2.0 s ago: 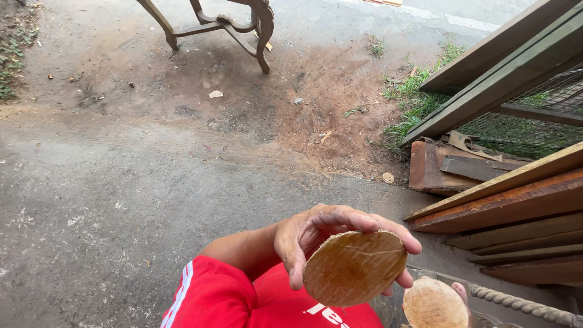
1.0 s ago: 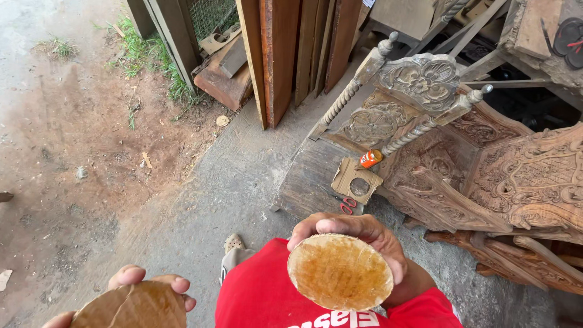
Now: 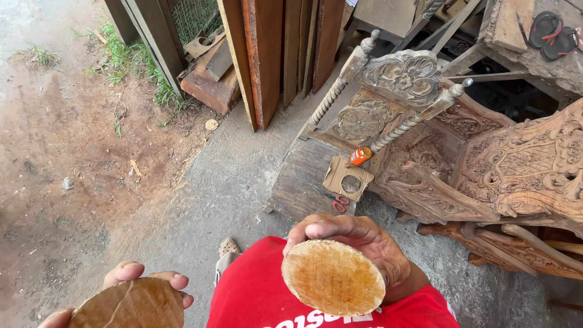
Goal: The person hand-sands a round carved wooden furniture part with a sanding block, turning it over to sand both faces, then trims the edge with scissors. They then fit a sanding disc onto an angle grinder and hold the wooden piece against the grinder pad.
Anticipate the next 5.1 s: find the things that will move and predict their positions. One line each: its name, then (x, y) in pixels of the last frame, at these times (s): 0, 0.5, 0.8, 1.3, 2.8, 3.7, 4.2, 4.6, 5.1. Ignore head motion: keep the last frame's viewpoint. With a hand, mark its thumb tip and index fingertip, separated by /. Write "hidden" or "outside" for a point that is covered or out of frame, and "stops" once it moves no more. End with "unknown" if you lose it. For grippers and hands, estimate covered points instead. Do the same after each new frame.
round brown cardboard disc: (128, 308) (139, 309) (142, 310) (129, 315) (138, 291) (214, 226) (258, 235) (258, 243) (237, 232)
round wooden backing pad: (333, 277) (343, 279) (341, 277) (334, 283) (345, 262) (331, 208) (288, 225) (289, 232) (309, 218)
left hand: (59, 297)/(135, 265) (74, 302)/(140, 270) (81, 307)/(142, 274) (61, 309)/(129, 279) (77, 278)/(144, 249) (204, 231)/(192, 190) (265, 259)/(268, 221) (265, 265)/(268, 230) (251, 253)/(250, 221)
right hand: (374, 279)/(318, 230) (378, 284)/(321, 237) (379, 282)/(320, 239) (373, 288)/(314, 243) (379, 245)/(318, 213) (359, 195)/(309, 179) (303, 206)/(275, 208) (303, 212)/(276, 216) (325, 200)/(291, 206)

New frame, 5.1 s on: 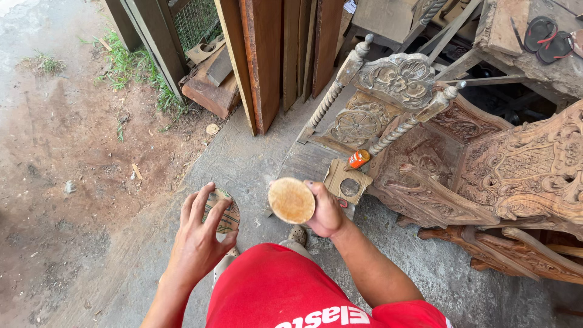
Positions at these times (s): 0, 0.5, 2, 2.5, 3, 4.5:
round brown cardboard disc: (221, 212) (245, 210) (199, 224) (200, 229) (207, 228) (218, 235)
round wooden backing pad: (291, 200) (276, 209) (340, 236) (333, 286) (335, 273) (249, 230)
left hand: (236, 233)/(233, 202) (251, 231)/(255, 200) (221, 246)/(187, 203) (222, 250)/(187, 200) (226, 248)/(198, 199) (229, 257)/(234, 231)
right hand: (306, 183)/(274, 190) (290, 190)/(271, 199) (394, 212)/(318, 203) (388, 266)/(298, 276) (384, 253)/(301, 258) (258, 214)/(230, 219)

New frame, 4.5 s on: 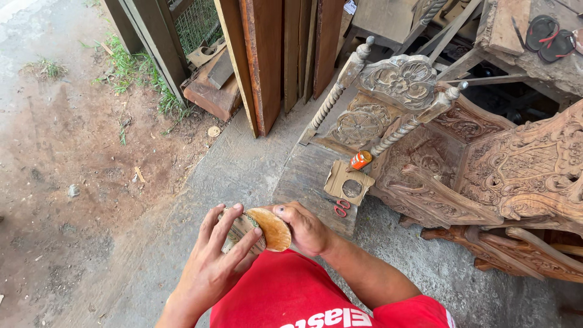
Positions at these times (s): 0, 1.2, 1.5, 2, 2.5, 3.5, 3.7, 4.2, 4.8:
round brown cardboard disc: (242, 234) (178, 252) (204, 249) (192, 277) (180, 280) (203, 280) (211, 273) (204, 287) (203, 295)
round wooden backing pad: (270, 229) (277, 229) (247, 239) (195, 281) (183, 281) (204, 283) (213, 277) (206, 292) (204, 300)
left hand: (253, 255)/(259, 230) (161, 264)/(179, 223) (179, 262)/(201, 224) (175, 296)/(195, 250) (151, 291)/(182, 252) (177, 276)/(207, 262) (202, 290)/(206, 272) (201, 299)/(205, 287) (198, 308)/(201, 296)
right hand: (279, 213)/(251, 218) (300, 210)/(275, 205) (245, 253)/(243, 223) (200, 293)/(191, 266) (203, 292)/(199, 258) (201, 296)/(208, 248) (214, 286)/(217, 254) (218, 296)/(214, 277) (216, 307)/(214, 285)

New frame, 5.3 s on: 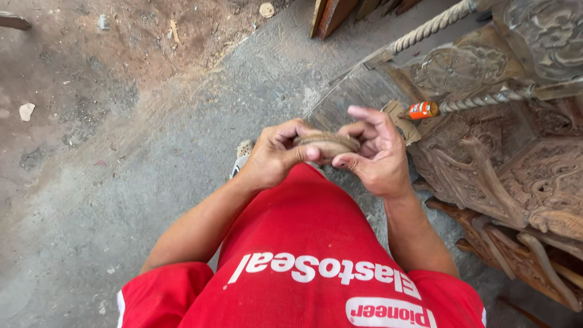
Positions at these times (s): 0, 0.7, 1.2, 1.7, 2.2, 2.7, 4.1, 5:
round brown cardboard disc: (326, 142) (340, 143) (344, 135) (360, 148) (411, 150) (472, 124) (280, 145) (226, 179)
round wooden backing pad: (326, 149) (338, 152) (342, 140) (358, 151) (409, 151) (471, 125) (280, 146) (225, 180)
red-handled scissors: (379, 140) (379, 140) (379, 140) (379, 140) (379, 140) (379, 140) (309, 168) (291, 166)
left hand: (320, 149)/(322, 142) (319, 137)/(322, 136) (334, 136)/(335, 131) (344, 144)/(346, 142) (415, 145)/(408, 145) (485, 122)/(477, 119) (283, 148)/(272, 119) (223, 189)/(215, 154)
right hand: (336, 164)/(354, 113) (344, 146)/(359, 107) (348, 151)/(362, 116) (352, 153)/(367, 129) (398, 150)/(421, 140) (464, 127)/(463, 123) (315, 178)/(299, 157) (263, 222)/(261, 176)

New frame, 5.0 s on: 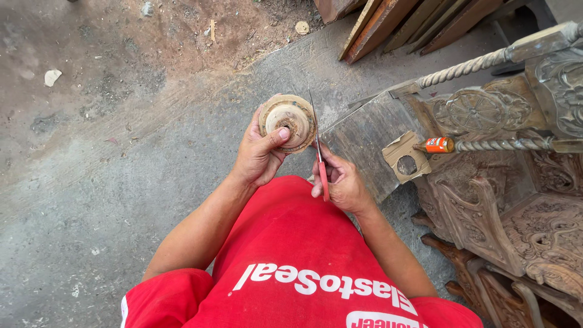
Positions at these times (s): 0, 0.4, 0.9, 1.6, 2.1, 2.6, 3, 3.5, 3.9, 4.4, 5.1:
round brown cardboard disc: (288, 123) (282, 132) (283, 147) (280, 158) (278, 162) (274, 154) (273, 154) (279, 151) (274, 136) (246, 124) (198, 151)
round wooden backing pad: (287, 124) (281, 133) (283, 149) (279, 161) (277, 164) (273, 157) (272, 157) (278, 154) (272, 138) (245, 129) (197, 154)
red-handled scissors: (320, 155) (316, 158) (322, 165) (321, 173) (321, 174) (316, 173) (316, 173) (320, 167) (320, 150) (324, 128) (284, 156)
left hand: (287, 130)/(280, 95) (280, 141)/(275, 105) (281, 155)/(284, 121) (282, 168)/(292, 135) (282, 171)/(296, 140) (278, 163)/(290, 136) (273, 168)/(288, 144) (284, 164)/(302, 140) (278, 137)/(291, 113) (246, 127)/(259, 99) (194, 157)/(209, 130)
right hand: (310, 186)/(314, 138) (307, 193)/(312, 145) (306, 208)/(313, 153) (305, 218)/(309, 164) (309, 204)/(308, 166) (301, 211)/(308, 162) (302, 217)/(308, 161) (307, 202)/(308, 157) (297, 176)/(299, 138) (278, 163)/(275, 135) (241, 202)/(248, 157)

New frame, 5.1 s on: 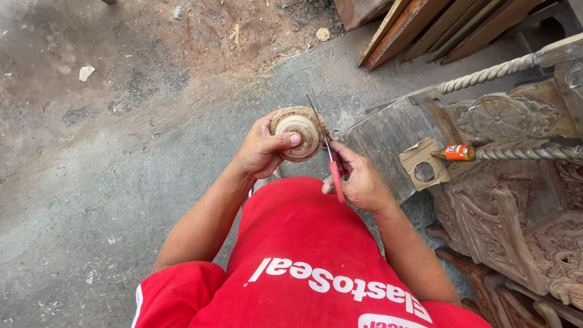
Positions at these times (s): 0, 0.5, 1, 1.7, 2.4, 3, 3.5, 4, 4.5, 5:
round brown cardboard disc: (298, 132) (296, 141) (299, 150) (301, 161) (305, 138) (303, 144) (305, 154) stops
round wooden backing pad: (296, 135) (295, 144) (298, 154) (299, 166) (305, 142) (303, 147) (304, 157) stops
red-handled scissors: (330, 153) (329, 160) (329, 164) (328, 172) (337, 163) (333, 164) (335, 169) (332, 169) (340, 174) (336, 174)
left hand: (298, 137)/(306, 113) (301, 146)/(310, 122) (305, 159)/(318, 137) (305, 176)/(322, 157) (310, 138)/(316, 118) (308, 147)/(318, 124) (312, 162)/(324, 143) (312, 167)/(323, 151) stops
right hand: (322, 188)/(327, 145) (324, 192)/(324, 151) (330, 202)/(329, 158) (332, 208)/(328, 163) (331, 186)/(327, 154) (331, 194)/(330, 158) (331, 202)/(333, 161) (328, 203)/(332, 159) (338, 209)/(324, 166) (333, 202)/(327, 163)

